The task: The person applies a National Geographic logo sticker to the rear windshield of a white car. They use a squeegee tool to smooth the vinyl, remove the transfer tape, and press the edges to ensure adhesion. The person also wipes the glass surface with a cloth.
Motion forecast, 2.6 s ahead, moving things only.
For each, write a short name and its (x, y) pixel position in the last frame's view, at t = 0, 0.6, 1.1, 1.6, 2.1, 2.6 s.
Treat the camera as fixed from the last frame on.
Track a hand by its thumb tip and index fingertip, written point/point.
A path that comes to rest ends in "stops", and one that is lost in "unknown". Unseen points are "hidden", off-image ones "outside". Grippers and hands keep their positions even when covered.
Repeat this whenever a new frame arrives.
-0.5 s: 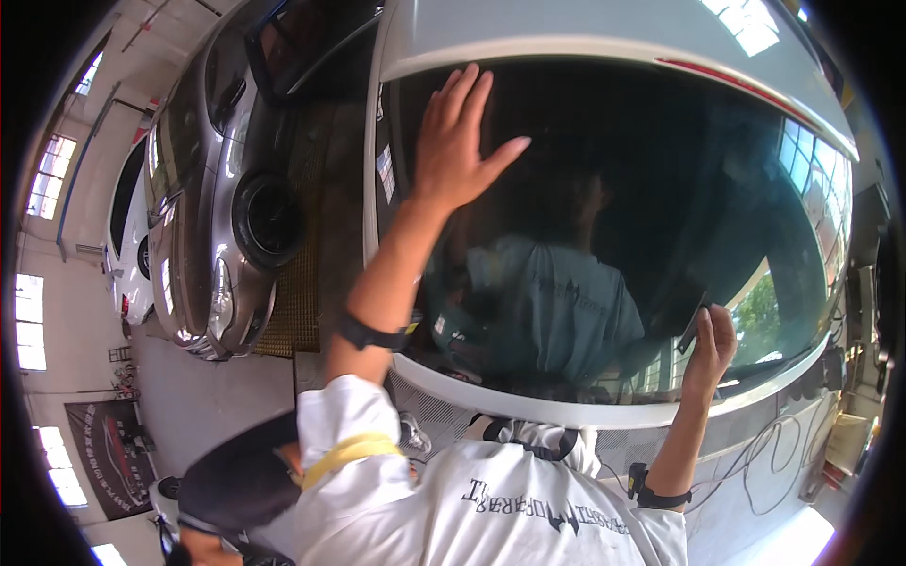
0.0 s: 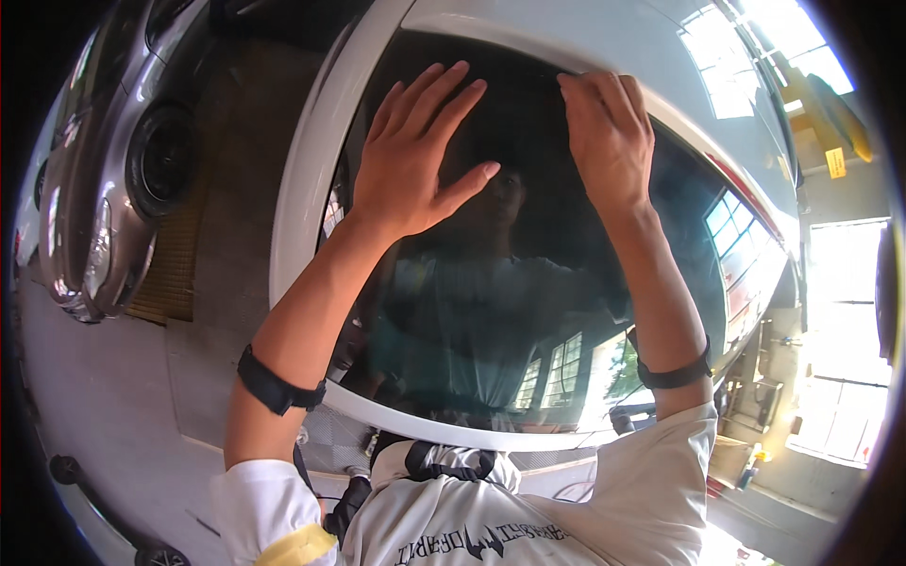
small black squeegee: (568, 78) (547, 80) (546, 83) (594, 259) (652, 434) (659, 430)
left hand: (492, 161)/(486, 84) (493, 163)/(484, 86) (495, 164)/(483, 84) (548, 117)/(461, 45) (630, 227)/(643, 153) (683, 307)/(719, 263)
right hand: (574, 105)/(564, 86) (566, 108)/(550, 85) (569, 109)/(557, 87) (598, 278)/(596, 265) (654, 433)/(663, 430) (664, 430)/(670, 428)

